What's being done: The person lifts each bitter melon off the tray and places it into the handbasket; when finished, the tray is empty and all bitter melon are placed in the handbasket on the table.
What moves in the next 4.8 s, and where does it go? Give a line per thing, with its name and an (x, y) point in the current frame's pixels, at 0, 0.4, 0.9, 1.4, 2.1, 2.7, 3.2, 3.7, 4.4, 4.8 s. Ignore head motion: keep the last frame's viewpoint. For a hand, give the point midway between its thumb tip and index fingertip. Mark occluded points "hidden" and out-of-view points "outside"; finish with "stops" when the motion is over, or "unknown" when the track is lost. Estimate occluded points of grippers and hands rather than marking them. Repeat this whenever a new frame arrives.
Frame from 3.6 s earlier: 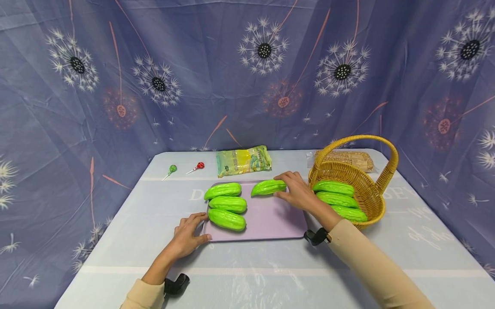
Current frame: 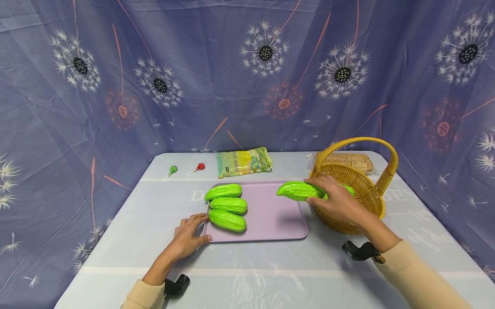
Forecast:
green bitter melon: (301, 191) (324, 192) (340, 186) (343, 180) (338, 171) (337, 171) (335, 173) (333, 175) stops
right hand: (307, 192) (330, 192) (350, 187) (352, 179) (345, 169) (343, 169) (343, 172) (343, 176) stops

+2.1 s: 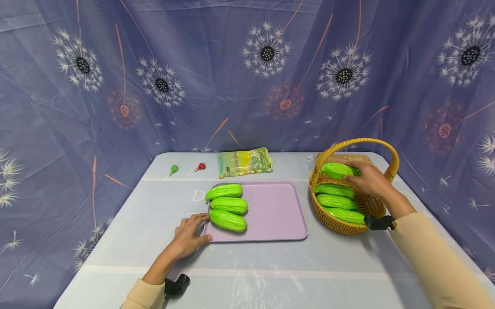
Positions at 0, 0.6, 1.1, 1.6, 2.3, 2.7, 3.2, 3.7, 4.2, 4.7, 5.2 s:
green bitter melon: (340, 172) (338, 172) (336, 174) (334, 176) stops
right hand: (346, 170) (344, 170) (344, 173) (344, 177) (343, 178) (343, 178) (342, 178) (340, 173) (336, 169) (331, 174) (310, 190)

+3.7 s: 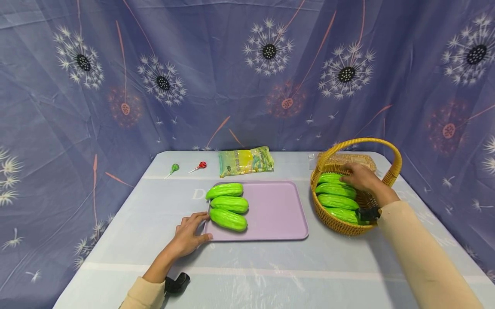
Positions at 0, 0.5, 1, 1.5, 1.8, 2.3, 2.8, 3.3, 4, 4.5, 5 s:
green bitter melon: (229, 220) (229, 220) (229, 220) (229, 220) (229, 220) (229, 220) (229, 220) (228, 219) (229, 220) (245, 221) (262, 222)
right hand: (342, 173) (338, 169) (333, 174) (312, 190) (290, 203) (261, 214) (237, 223) (229, 223) (231, 224) (249, 225) (268, 221)

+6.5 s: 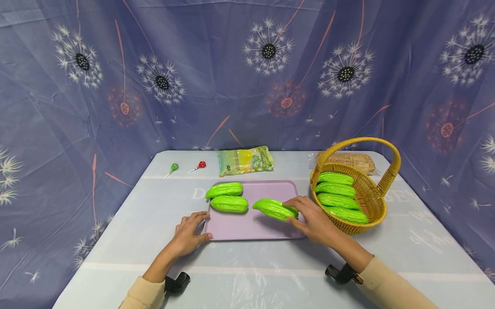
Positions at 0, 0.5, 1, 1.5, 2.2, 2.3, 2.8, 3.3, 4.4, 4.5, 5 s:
green bitter melon: (275, 209) (310, 194) (342, 191) (360, 191) (367, 195) stops
right hand: (285, 215) (323, 201) (357, 200) (371, 200) (375, 199) (376, 199) (376, 201) (369, 201) (316, 201) (307, 202) (267, 206)

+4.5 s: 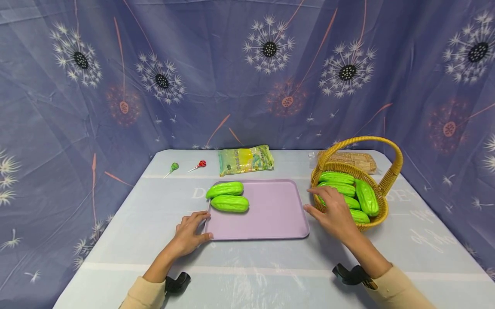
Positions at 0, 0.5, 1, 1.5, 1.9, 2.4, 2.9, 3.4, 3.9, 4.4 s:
green bitter melon: (230, 203) (230, 203) (230, 203) (230, 203) (230, 203) (233, 202) (253, 195) (279, 189) (312, 185) (336, 180)
right hand: (308, 201) (268, 205) (245, 205) (237, 203) (235, 204) (240, 203) (263, 196) (292, 190) (326, 185) (350, 180)

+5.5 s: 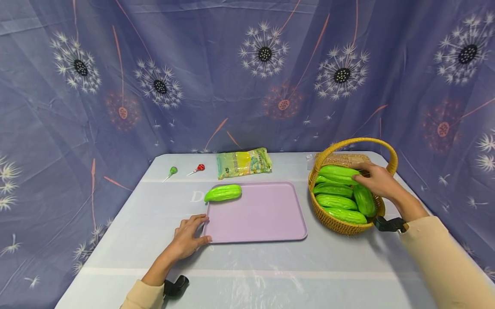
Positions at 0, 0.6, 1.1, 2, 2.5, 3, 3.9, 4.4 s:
right hand: (354, 171) (347, 173) (348, 171) (344, 173) (334, 181) (310, 191) (255, 196) (241, 194)

